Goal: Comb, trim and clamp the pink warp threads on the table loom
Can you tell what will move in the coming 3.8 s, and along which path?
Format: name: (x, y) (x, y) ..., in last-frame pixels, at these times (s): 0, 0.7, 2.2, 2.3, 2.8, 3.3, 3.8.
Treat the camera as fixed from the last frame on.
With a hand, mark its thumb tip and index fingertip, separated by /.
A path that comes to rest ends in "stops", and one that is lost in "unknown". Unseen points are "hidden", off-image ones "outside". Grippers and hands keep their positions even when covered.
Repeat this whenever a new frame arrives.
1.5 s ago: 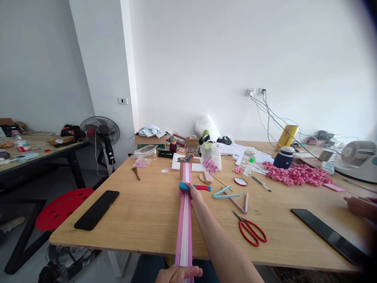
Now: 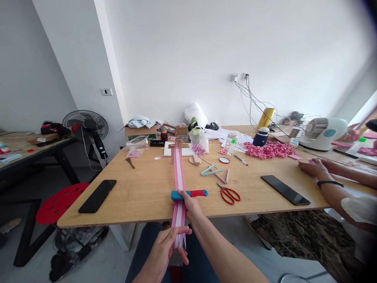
blue and red wire brush: (188, 194) (195, 218) (200, 240) (200, 241) (199, 247) (198, 251) (197, 250)
left hand: (178, 226)/(190, 229) (185, 233)/(193, 248) (167, 232)/(167, 217) (169, 229)/(174, 217) (175, 220)/(193, 234) (183, 229)/(195, 237) (182, 231)/(194, 235)
right hand: (179, 190)/(180, 193) (183, 213)/(183, 217) (187, 230)/(182, 236) (187, 231)/(183, 237) (186, 237)/(181, 242) (184, 241)/(181, 247) (184, 244)/(180, 247)

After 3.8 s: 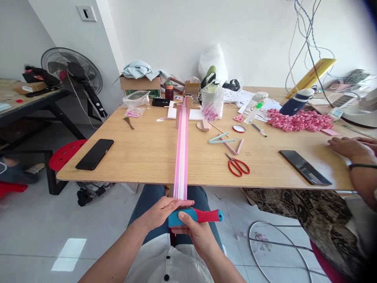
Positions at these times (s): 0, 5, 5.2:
blue and red wire brush: (195, 217) (190, 136) (190, 138)
right hand: (181, 212)/(178, 211) (182, 132)/(181, 134) (182, 134)/(181, 136)

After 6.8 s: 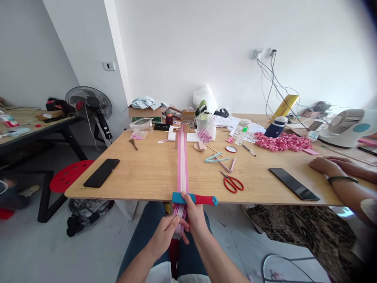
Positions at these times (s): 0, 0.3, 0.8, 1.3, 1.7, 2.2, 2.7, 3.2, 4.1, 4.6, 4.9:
blue and red wire brush: (194, 200) (195, 207) (195, 217) (197, 220) (199, 223) (199, 227) (199, 231) (198, 233) (197, 242) (198, 242) (200, 243)
left hand: (181, 215)/(188, 229) (183, 217)/(188, 232) (184, 223)/(190, 240) (158, 214)/(160, 241) (160, 212)/(161, 222) (157, 206)/(160, 207) (176, 205)/(192, 214) (179, 206)/(195, 219) (182, 212)/(193, 219) (180, 211)/(193, 218) (177, 212)/(191, 216)
right hand: (183, 191)/(183, 196) (183, 199)/(182, 204) (183, 208)/(182, 215) (185, 210)/(182, 216) (186, 213)/(184, 218) (187, 217)/(184, 220) (187, 220)/(183, 223) (186, 222)/(182, 225) (184, 232)/(181, 233) (185, 237)/(182, 239) (187, 239)/(184, 240)

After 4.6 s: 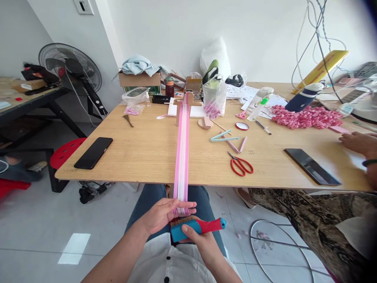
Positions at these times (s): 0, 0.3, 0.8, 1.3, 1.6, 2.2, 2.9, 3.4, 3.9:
blue and red wire brush: (199, 227) (201, 228) (230, 226) (288, 261) (275, 230) (242, 197) (234, 196) (232, 201) (231, 202)
pink and white warp threads: (182, 156) (182, 156) (175, 157) (175, 159) (178, 159) (181, 158) (183, 156) stops
left hand: (179, 198)/(194, 205) (175, 200)/(192, 206) (158, 198)/(177, 199) (166, 200)/(183, 206) (172, 201)/(187, 207) (179, 197)/(191, 202) (181, 194)/(194, 201) (177, 189)/(195, 198) (178, 190)/(195, 199)
right hand: (184, 223)/(181, 222) (186, 225)/(183, 223) (214, 218)/(214, 219) (274, 246)/(276, 243) (251, 213)/(250, 212) (223, 187)/(222, 186) (217, 186)/(216, 187) (216, 191)/(215, 194) (215, 192)/(213, 195)

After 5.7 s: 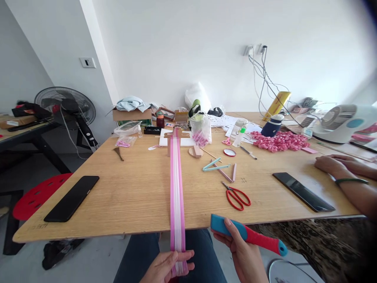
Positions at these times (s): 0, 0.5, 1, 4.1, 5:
blue and red wire brush: (247, 234) (228, 200) (206, 183) (198, 172) (198, 172)
long pink sealing clip: (230, 175) (230, 175) (230, 175) (240, 197) (170, 219)
left hand: (175, 251)/(189, 254) (177, 255)/(190, 253) (179, 254)/(191, 254) (180, 268)/(195, 268) (182, 267)/(198, 273)
right hand: (224, 218)/(222, 217) (213, 193)/(210, 198) (198, 180)/(192, 182) (253, 204)/(251, 213) (185, 218)/(193, 226)

